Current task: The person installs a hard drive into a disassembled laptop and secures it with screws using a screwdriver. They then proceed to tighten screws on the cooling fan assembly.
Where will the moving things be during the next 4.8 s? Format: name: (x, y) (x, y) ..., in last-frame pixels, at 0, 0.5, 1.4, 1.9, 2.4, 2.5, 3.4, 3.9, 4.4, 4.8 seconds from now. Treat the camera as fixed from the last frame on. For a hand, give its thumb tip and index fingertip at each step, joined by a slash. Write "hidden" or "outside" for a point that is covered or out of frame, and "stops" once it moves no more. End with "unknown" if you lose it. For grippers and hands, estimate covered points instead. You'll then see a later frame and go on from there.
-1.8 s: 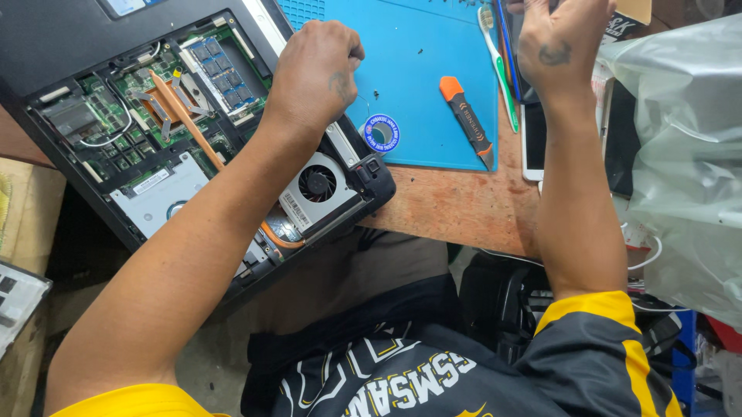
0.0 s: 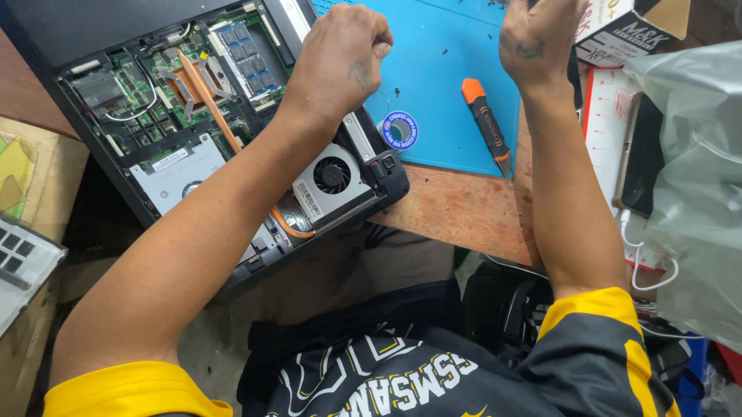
red-handled screwdriver: hidden hidden hidden (620, 68) (615, 117) (609, 121) (592, 153) (514, 152) (498, 153) (475, 151)
tiny screw: hidden hidden hidden (433, 71) (431, 114) (429, 118) (411, 175) (374, 189) (371, 189) hidden
left hand: (386, 42)/(386, 44) (385, 37)/(383, 39) (393, 39)/(388, 31) (435, 81)/(431, 74) (425, 116)/(430, 108) (424, 127)/(428, 117) (393, 184)/(410, 168) (325, 182)/(362, 141) (326, 179)/(360, 142) (341, 168)/(371, 137)

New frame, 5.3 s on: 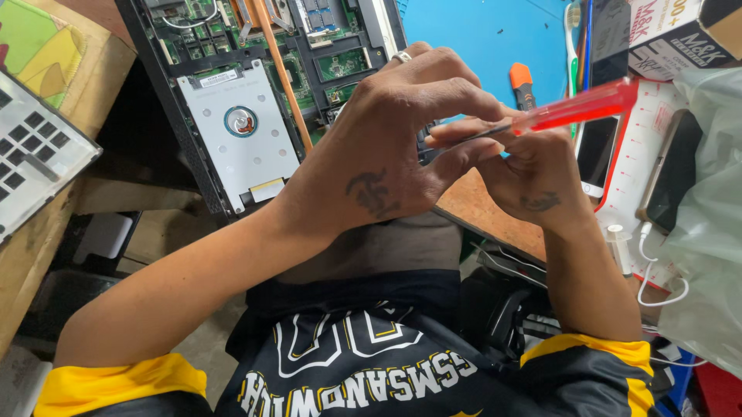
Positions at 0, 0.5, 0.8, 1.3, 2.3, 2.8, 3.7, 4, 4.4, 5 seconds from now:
red-handled screwdriver: (527, 123) (522, 141) (510, 122) (514, 140) (538, 133) (572, 151) (648, 54) (625, 27) outside outside
left hand: (496, 153)/(488, 122) (490, 164)/(496, 145) (451, 157)/(487, 136) (488, 162)/(489, 145) (497, 144)/(505, 135) (408, 109)/(421, 88) (419, 99)/(423, 84) outside outside outside
right hand: (473, 140)/(454, 139) (448, 152)/(457, 133) (473, 169)/(479, 139) (437, 155)/(454, 134) (542, 132)/(550, 93) (579, 144)/(606, 108) (628, 56)/(694, 18) (611, 39)/outside outside outside

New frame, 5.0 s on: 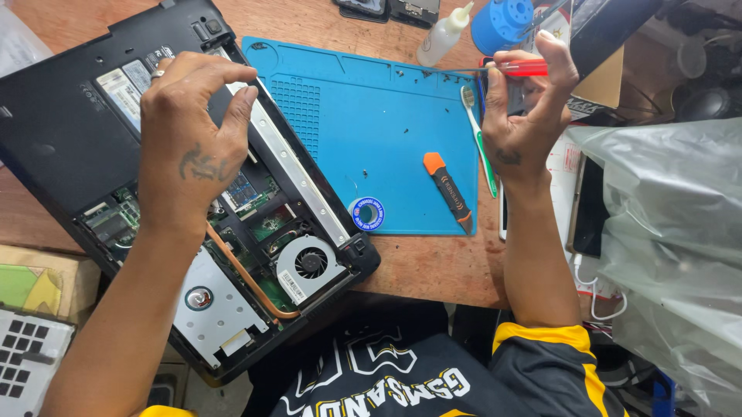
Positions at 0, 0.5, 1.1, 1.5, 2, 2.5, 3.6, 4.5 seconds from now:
red-handled screwdriver: (501, 68) (524, 80) (529, 127) (524, 121) (507, 100) (384, 45) outside outside
tiny screw: hidden (412, 77) (345, 120) (359, 131) (346, 141) hidden hidden hidden
left hand: (249, 92)/(253, 78) (299, 107)/(294, 95) (362, 125)/(364, 124) (358, 133)/(362, 134) (345, 145)/(342, 148) (278, 97)/(269, 80) (181, 73)/(152, 29) (159, 21)/(151, 27)
right hand: (495, 71)/(541, 45) (521, 82)/(602, 56) (522, 133)/(639, 103) (529, 122)/(580, 102) (503, 108)/(514, 107) (346, 46)/(348, 41) outside outside

